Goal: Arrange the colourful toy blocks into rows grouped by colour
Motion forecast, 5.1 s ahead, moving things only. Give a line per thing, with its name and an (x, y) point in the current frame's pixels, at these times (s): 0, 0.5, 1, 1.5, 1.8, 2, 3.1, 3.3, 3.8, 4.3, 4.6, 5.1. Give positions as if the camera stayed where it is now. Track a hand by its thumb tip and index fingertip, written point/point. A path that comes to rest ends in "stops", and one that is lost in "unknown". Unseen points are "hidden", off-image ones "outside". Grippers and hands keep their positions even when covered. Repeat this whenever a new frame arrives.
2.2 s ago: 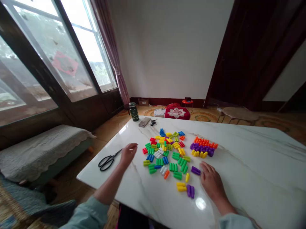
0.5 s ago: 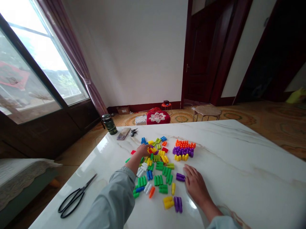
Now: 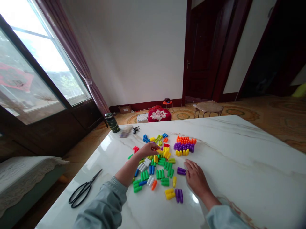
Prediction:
yellow two-peg block: (159, 151) (168, 176) stops
yellow toy block: hidden (148, 152) (150, 151) (158, 158) (160, 171) stops
yellow toy block: (153, 139) (153, 139) (153, 139) (153, 139) (153, 139) (153, 139) (155, 139) (162, 153) (165, 165) stops
left hand: (155, 152)/(158, 148) (146, 158)/(150, 148) (152, 156)/(151, 151) (157, 155)/(159, 152) (160, 147)/(160, 145) (159, 147)/(159, 147) (154, 143)/(157, 139) (160, 152)/(163, 148) (157, 189)/(156, 174) (158, 179)/(158, 167) stops
right hand: (189, 170)/(184, 163) (189, 170)/(184, 163) (189, 170)/(183, 163) (189, 170)/(183, 163) (189, 170)/(184, 163) (189, 170)/(184, 163) (189, 171)/(184, 163) (189, 170)/(183, 163) (189, 170)/(183, 163) (190, 170)/(184, 164) (177, 159)/(171, 156) (166, 156)/(162, 148)

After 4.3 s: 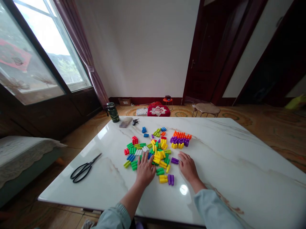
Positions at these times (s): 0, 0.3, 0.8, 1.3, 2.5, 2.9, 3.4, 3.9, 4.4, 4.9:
yellow three-peg block: (164, 146) (164, 146) hidden hidden (181, 172) (181, 173) (187, 166) (183, 170) (178, 167) (187, 154)
yellow three-peg block: (164, 142) (164, 142) hidden hidden (181, 166) (183, 168) (180, 165) (178, 166) (171, 164) (172, 166)
right hand: (182, 161)/(178, 155) (173, 151)/(167, 147) (162, 148)/(159, 140) (162, 147)/(160, 141) (185, 167)/(181, 161) (184, 175)/(178, 164) (188, 168)/(187, 165) (184, 171)/(184, 168) (175, 166)/(174, 167) (187, 153)/(188, 153)

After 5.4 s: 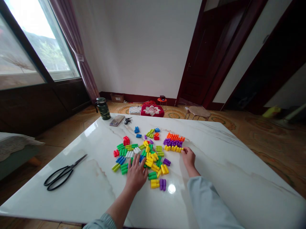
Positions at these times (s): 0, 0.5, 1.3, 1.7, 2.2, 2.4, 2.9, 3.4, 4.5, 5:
yellow three-peg block: (164, 169) (164, 169) (171, 166) (176, 166) (173, 153) (170, 151) (168, 150) (167, 145) stops
right hand: (183, 151)/(182, 149) (181, 155)/(183, 152) (174, 166)/(173, 165) (175, 169)/(177, 163) (171, 154)/(175, 151) (170, 153)/(172, 150) (169, 153)/(167, 155) (165, 154)/(164, 150) (168, 154)/(165, 155) (168, 154)/(165, 155)

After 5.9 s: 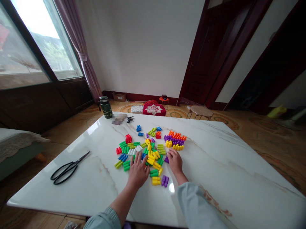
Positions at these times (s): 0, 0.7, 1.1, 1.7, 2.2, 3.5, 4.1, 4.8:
yellow toy block: (156, 155) (156, 155) (156, 155) (156, 155) (155, 155) (172, 152) (170, 148) (169, 147)
right hand: (169, 153)/(167, 153) (169, 153)/(166, 153) (169, 153)/(167, 153) (170, 153)/(167, 153) (157, 159)/(154, 149) (172, 155)/(174, 155) (171, 153)/(169, 152) (170, 154)/(169, 151)

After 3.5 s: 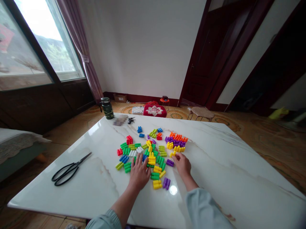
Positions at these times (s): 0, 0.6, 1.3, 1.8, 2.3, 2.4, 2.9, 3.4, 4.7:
right hand: (174, 156)/(175, 157) (172, 155)/(170, 154) stops

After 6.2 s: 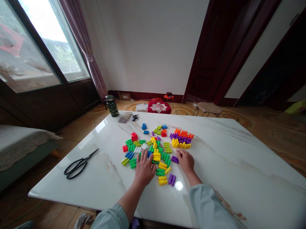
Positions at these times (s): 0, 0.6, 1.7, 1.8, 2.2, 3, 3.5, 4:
yellow toy block: (157, 157) (157, 157) (157, 157) (157, 157) (157, 157) (156, 156) (188, 155) (186, 158)
right hand: (178, 152)/(176, 151) (178, 152)/(176, 151) (166, 159)/(164, 152) (164, 160)/(163, 152) (164, 159)/(163, 154) (156, 159)/(155, 155) (188, 156)/(187, 154) (186, 161)/(185, 155)

